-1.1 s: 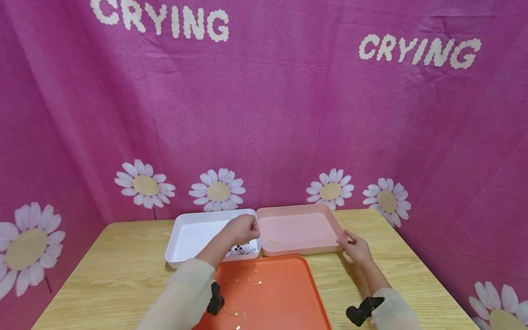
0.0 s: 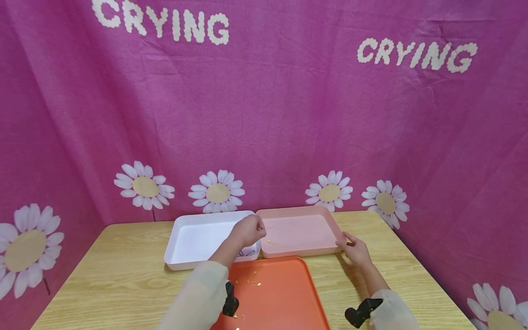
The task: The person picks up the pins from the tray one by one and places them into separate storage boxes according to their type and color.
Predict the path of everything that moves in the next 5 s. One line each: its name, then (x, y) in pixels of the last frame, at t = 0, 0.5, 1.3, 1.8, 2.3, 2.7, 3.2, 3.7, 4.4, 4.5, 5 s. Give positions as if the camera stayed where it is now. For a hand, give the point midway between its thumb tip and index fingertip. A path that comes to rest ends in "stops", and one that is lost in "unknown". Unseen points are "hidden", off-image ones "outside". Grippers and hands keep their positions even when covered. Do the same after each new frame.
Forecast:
gold safety pin: (269, 231) (264, 244) stops
gold safety pin: (232, 282) (232, 282) (232, 282) (232, 282) (232, 282) (232, 282) (232, 282) (232, 281) (233, 282) (232, 280) (240, 264)
left hand: (265, 229) (272, 222) (262, 230) (255, 238) (249, 253) (238, 270) (232, 278) (232, 277) (231, 278) (232, 276) (237, 262)

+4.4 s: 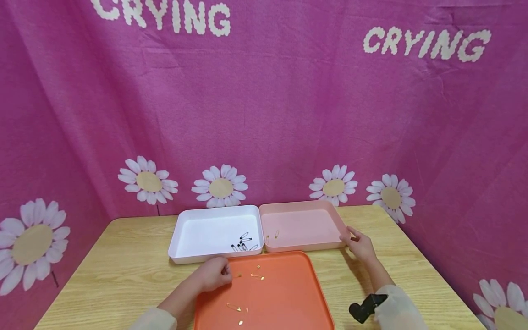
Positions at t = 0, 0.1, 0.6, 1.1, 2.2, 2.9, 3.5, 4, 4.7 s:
gold safety pin: (236, 277) (236, 275) (243, 259) (260, 241) (277, 228) (279, 230) (274, 237) (277, 246) (277, 246)
left hand: (234, 272) (235, 271) (240, 257) (256, 240) (273, 229) (276, 230) (271, 233) (267, 234) (259, 243)

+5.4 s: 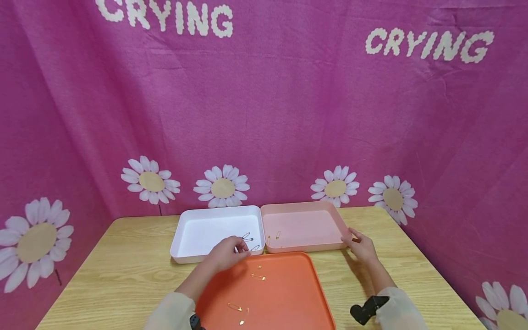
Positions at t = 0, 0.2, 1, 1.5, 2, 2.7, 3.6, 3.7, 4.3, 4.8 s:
gold safety pin: (235, 307) (235, 307) (235, 307) (235, 307) (235, 307) (236, 308) (238, 309) (237, 309) (236, 288) (242, 268)
left hand: (253, 250) (250, 251) (244, 268) (240, 292) (237, 302) (234, 300) (237, 301) (236, 301) (235, 279) (239, 262)

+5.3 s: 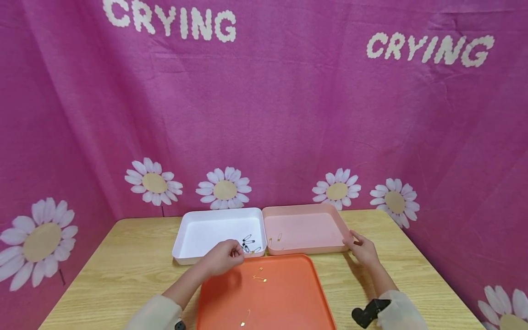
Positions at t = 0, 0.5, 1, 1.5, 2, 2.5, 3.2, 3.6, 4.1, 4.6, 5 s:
gold safety pin: (248, 256) (255, 244) (260, 236) (266, 230) (273, 229) (275, 227) (278, 227) (281, 244) stops
left hand: (246, 254) (251, 245) (257, 236) (262, 232) (268, 229) (272, 229) (275, 228) (273, 228) (270, 230) (267, 234) (263, 240)

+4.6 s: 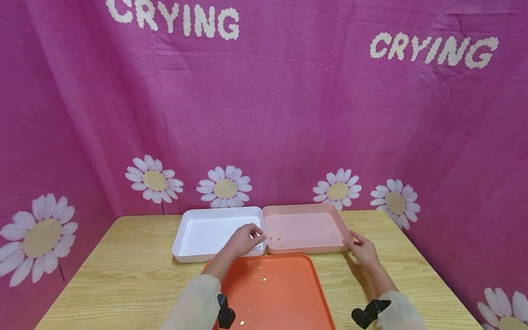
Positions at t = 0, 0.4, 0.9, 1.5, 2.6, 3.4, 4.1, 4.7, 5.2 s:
gold safety pin: (245, 317) (245, 317) (245, 317) (245, 317) (245, 317) (244, 316) (245, 291) (251, 272) (257, 254)
left hand: (267, 233) (263, 239) (257, 248) (254, 272) (247, 314) (243, 311) (244, 290) (249, 268) (254, 252)

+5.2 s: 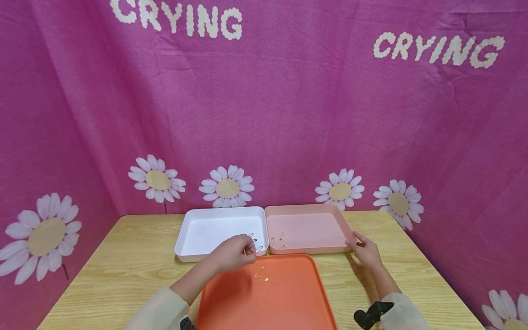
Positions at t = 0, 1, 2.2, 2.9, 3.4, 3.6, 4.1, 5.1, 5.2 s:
gold safety pin: (259, 254) (268, 235) (277, 223) (280, 224) (280, 236) stops
left hand: (256, 252) (265, 233) (273, 222) (277, 222) (282, 224) (277, 225) (271, 229) (263, 240) (262, 242)

